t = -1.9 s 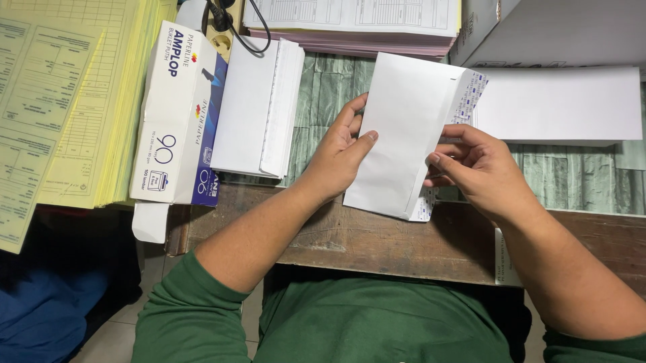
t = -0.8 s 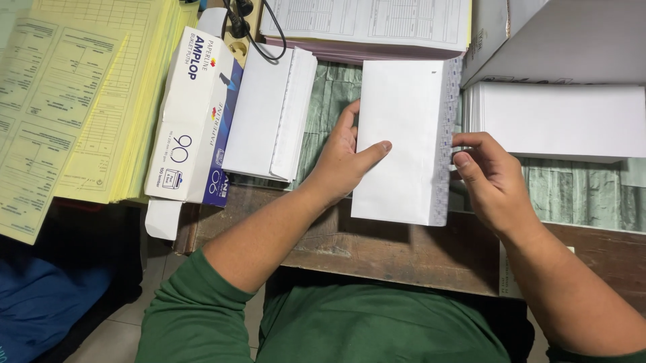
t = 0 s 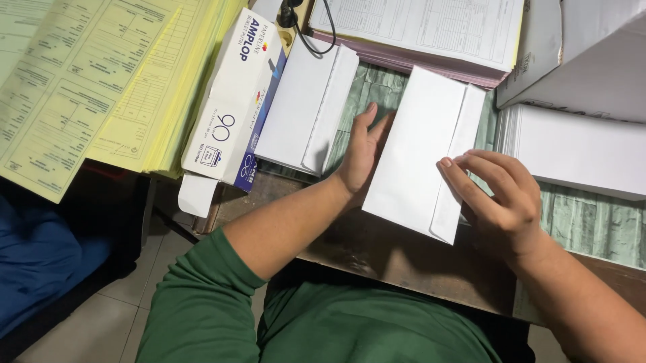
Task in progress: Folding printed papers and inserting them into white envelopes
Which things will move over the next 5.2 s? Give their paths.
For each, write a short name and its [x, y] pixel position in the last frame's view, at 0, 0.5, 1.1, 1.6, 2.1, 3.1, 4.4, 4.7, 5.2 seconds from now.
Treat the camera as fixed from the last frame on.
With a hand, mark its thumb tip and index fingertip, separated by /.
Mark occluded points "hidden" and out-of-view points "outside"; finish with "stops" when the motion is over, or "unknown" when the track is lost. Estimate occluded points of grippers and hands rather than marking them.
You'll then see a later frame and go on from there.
white envelope: [424, 154] [308, 120] [299, 104] [308, 102] stops
white printed form sheet: [419, 22] [419, 22] [419, 22] [419, 22] [419, 22] [415, 11] [502, 131] [460, 151] [431, 189]
left hand: [374, 105]/[414, 111] [426, 163]/[432, 185] [429, 205]/[428, 212] [436, 201]/[430, 210] [438, 190]/[443, 188] [424, 179]/[430, 175] [366, 112]/[355, 75] [355, 87]/[344, 58] [379, 147]/[380, 106]
right hand: [444, 158]/[449, 166] [336, 132]/[341, 127] [326, 142]/[313, 112] [332, 138]/[323, 96] [552, 171]/[553, 126] [492, 76]/[473, 48] outside [604, 161]/outside [523, 183]/[528, 146]

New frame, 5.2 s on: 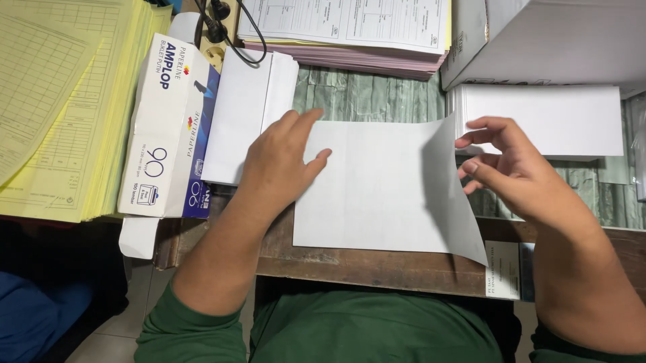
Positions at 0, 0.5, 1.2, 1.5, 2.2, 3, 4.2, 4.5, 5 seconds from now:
white printed form sheet: [382, 187] [363, 188] [366, 190] [367, 190] [362, 191] [374, 179] [379, 167] [373, 174] [369, 177]
left hand: [326, 152]/[318, 111] [358, 199]/[370, 166] [385, 221]/[383, 152] [385, 222]/[383, 152] [390, 212]/[384, 149] [381, 178]/[360, 104] [368, 206]/[378, 163] [365, 188]/[375, 157] [374, 208]/[379, 151]
right hand: [470, 167]/[469, 128] [416, 222]/[402, 179] [412, 225]/[411, 159] [395, 193]/[415, 142] [433, 280]/[427, 254] [427, 166]/[438, 110] [411, 188]/[414, 177] [404, 191]/[411, 160] [403, 207]/[399, 183]

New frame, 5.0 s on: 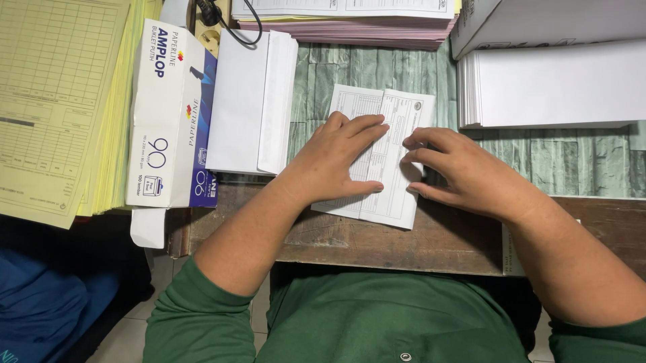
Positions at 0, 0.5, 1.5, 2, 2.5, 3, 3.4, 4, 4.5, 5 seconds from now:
white printed form sheet: [373, 156] [366, 164] [371, 150] [372, 152] [367, 144] [396, 135] [392, 145] [391, 154] [397, 139] [389, 114]
left hand: [381, 189]/[385, 129] [379, 228]/[382, 131] [398, 200]/[368, 82] [294, 76]/[323, 83] [341, 126]/[314, 79] [384, 158]/[385, 136] [385, 177]/[377, 141] [385, 221]/[386, 101] [387, 207]/[387, 113] [380, 162]/[396, 129]
right hand: [411, 186]/[406, 162] [400, 201]/[400, 132] [418, 157]/[441, 90] [422, 143]/[422, 143] [416, 169]/[400, 154] [419, 174]/[406, 149] [427, 144]/[423, 117] [397, 174]/[394, 129] [455, 126]/[458, 109] [536, 119]/[529, 109]

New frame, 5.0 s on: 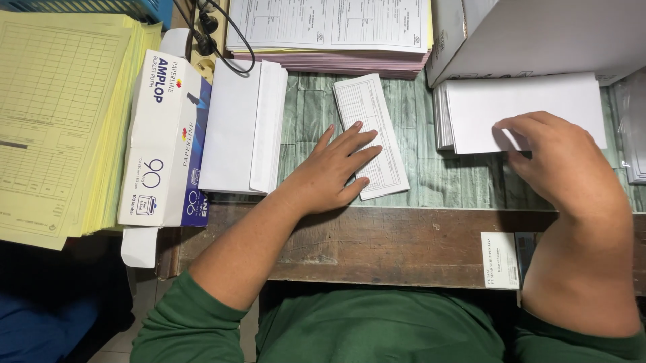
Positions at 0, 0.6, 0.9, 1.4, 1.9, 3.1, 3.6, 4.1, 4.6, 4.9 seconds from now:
white printed form sheet: [371, 136] [329, 86] stops
white envelope: [525, 113] [501, 98] [428, 106] [406, 113] [400, 143] [391, 172] [390, 88] [385, 140] [394, 131] [382, 130]
left hand: [366, 181]/[380, 150] [383, 189]/[379, 128] [373, 193]/[376, 145] [327, 124]/[325, 100] [323, 118]/[324, 111] [335, 128]/[335, 129] [325, 132]/[340, 111] [340, 141]/[335, 119] [394, 201]/[339, 102] [380, 171]/[321, 94]
right hand: [503, 140]/[497, 132] [543, 107]/[591, 73] [464, 120]/[492, 88] [486, 114]/[482, 74] [460, 136]/[463, 73] [448, 146]/[446, 124] [440, 139]/[453, 128] [420, 176]/[419, 150] [398, 188]/[397, 164] [388, 185]/[391, 162]

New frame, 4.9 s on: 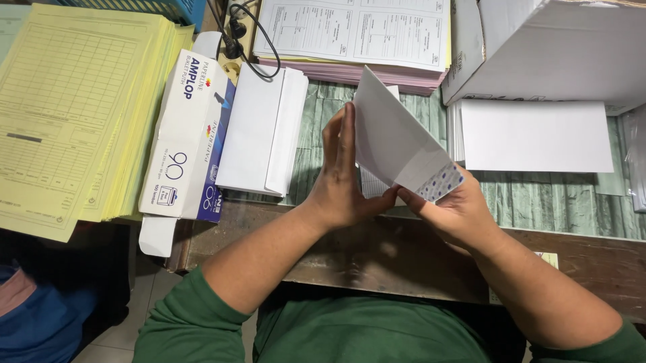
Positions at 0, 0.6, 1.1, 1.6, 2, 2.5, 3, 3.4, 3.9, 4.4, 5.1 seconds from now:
white printed form sheet: [371, 182] [371, 182] [371, 182] [371, 182] [371, 182] [371, 182] [371, 182] [371, 182] [371, 182] [386, 172] [403, 161]
white envelope: [402, 143] [416, 139] [417, 146] [405, 156] [386, 155] [391, 161] [390, 173] [394, 175] [392, 174] [369, 145] [348, 122]
left hand: [394, 183]/[347, 105] [390, 186]/[335, 95] [408, 212]/[370, 111] [393, 192]/[358, 104] [383, 178]/[343, 100] [389, 189]/[358, 110] [385, 173]/[366, 126] [388, 183]/[371, 129] [384, 208]/[371, 130] [368, 169]/[321, 97] [355, 140]/[292, 79]
right hand: [402, 197]/[406, 175] [414, 180]/[443, 141] [411, 177]/[414, 152] [413, 175]/[429, 142] [410, 188]/[402, 179] [386, 218]/[379, 198] [378, 234]/[364, 207] [371, 243]/[370, 208] [373, 222]/[396, 200] [391, 199]/[392, 184] [395, 203]/[413, 160]

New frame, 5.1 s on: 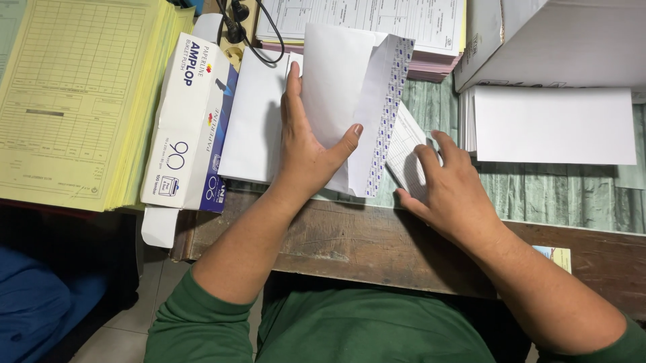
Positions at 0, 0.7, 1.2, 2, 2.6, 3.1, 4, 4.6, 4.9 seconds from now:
white printed form sheet: [408, 151] [436, 168] [512, 97] [436, 133] [452, 139] [469, 121] [450, 129] [438, 138] [441, 138]
white envelope: [351, 109] [357, 116] [361, 123] [375, 119] [382, 114] [368, 113] [373, 114] stops
left hand: [359, 128]/[293, 64] [360, 128]/[301, 69] [361, 131]/[307, 76] [386, 152]/[332, 84] [386, 155]/[328, 76] [378, 144]/[316, 75] [381, 147]/[320, 79] [390, 153]/[331, 82] [395, 159]/[334, 83]
right hand: [401, 194]/[419, 150] [426, 194]/[443, 124] [495, 138]/[544, 109] [462, 138]/[485, 126] [469, 143]/[463, 123] [456, 143]/[484, 122] [444, 153]/[494, 118] [435, 157]/[443, 122] [438, 157]/[442, 128]

